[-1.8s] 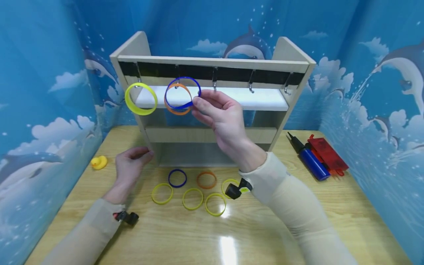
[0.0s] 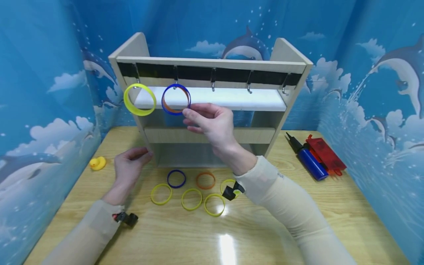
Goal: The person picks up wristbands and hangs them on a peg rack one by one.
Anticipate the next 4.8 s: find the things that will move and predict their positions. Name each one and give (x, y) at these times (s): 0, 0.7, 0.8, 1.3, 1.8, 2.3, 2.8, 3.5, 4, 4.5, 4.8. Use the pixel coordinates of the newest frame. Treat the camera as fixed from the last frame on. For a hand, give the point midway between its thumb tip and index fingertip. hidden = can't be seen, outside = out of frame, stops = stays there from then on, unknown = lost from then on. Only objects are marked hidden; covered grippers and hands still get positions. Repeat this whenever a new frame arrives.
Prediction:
yellow wristband: (230, 188) (230, 188) (230, 188) (230, 188) (230, 188) (231, 189) (233, 189) (234, 187) (232, 183) (228, 177) (225, 169)
right hand: (186, 109) (221, 150) (225, 160) (235, 182) (235, 185) (236, 184) (238, 184) (240, 182) (241, 178) (238, 172) (235, 164)

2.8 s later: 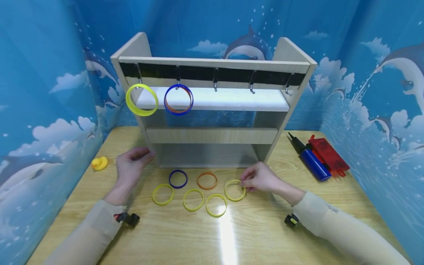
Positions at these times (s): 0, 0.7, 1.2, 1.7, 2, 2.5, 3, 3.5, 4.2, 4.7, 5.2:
yellow wristband: (235, 190) (236, 188) (235, 184) (231, 177) (228, 169) (225, 144) (224, 116) (223, 95) (218, 102) stops
right hand: (240, 185) (242, 183) (243, 178) (240, 172) (238, 164) (236, 144) (236, 121) (233, 105) (224, 114) (224, 113) (225, 121)

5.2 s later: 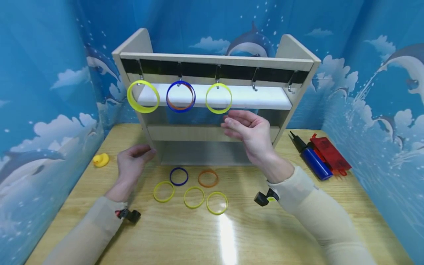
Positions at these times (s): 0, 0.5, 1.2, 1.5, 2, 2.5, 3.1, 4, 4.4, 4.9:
yellow wristband: (217, 202) (217, 202) (217, 203) (217, 203) (217, 204) (218, 204) (221, 201) (220, 180) (220, 160) (223, 111)
right hand: (226, 118) (220, 174) (220, 196) (218, 196) (219, 196) (220, 196) (224, 193) (229, 172) (231, 154) (239, 113)

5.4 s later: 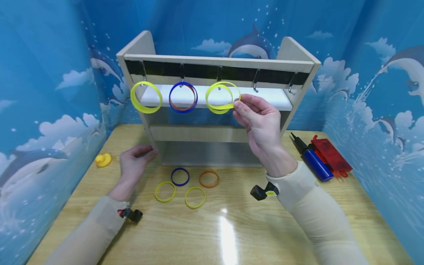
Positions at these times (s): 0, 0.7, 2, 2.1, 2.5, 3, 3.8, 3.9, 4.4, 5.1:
orange wristband: (209, 179) (209, 179) (209, 179) (209, 179) (209, 179) (209, 179) (210, 179) (210, 179) (213, 184) (219, 183)
right hand: (239, 99) (231, 106) (228, 109) (228, 110) (228, 130) (221, 173) (216, 179) (216, 179) (218, 178) (223, 177)

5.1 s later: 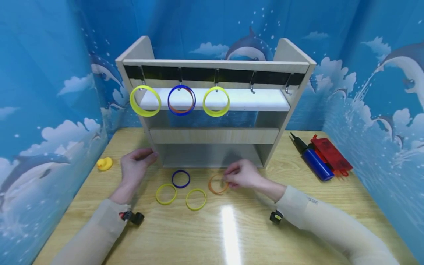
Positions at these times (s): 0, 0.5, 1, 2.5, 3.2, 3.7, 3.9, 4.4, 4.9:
orange wristband: (219, 184) (231, 169) (242, 134) (250, 103) stops
right hand: (223, 179) (241, 164) (254, 134) (255, 113) (253, 123) (210, 170) (203, 180) (197, 189) (197, 192)

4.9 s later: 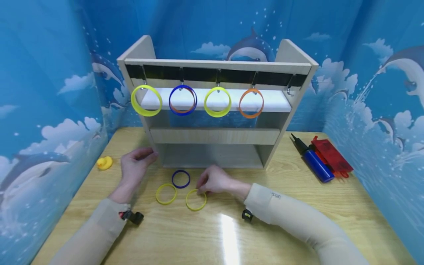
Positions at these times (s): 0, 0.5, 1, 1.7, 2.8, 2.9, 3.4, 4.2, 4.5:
yellow wristband: (196, 199) (196, 200) (200, 203) (226, 179) (258, 99) (257, 99) (253, 104) stops
right hand: (197, 192) (198, 193) (203, 194) (232, 171) (271, 104) (270, 105) (262, 112) (263, 112) (251, 126)

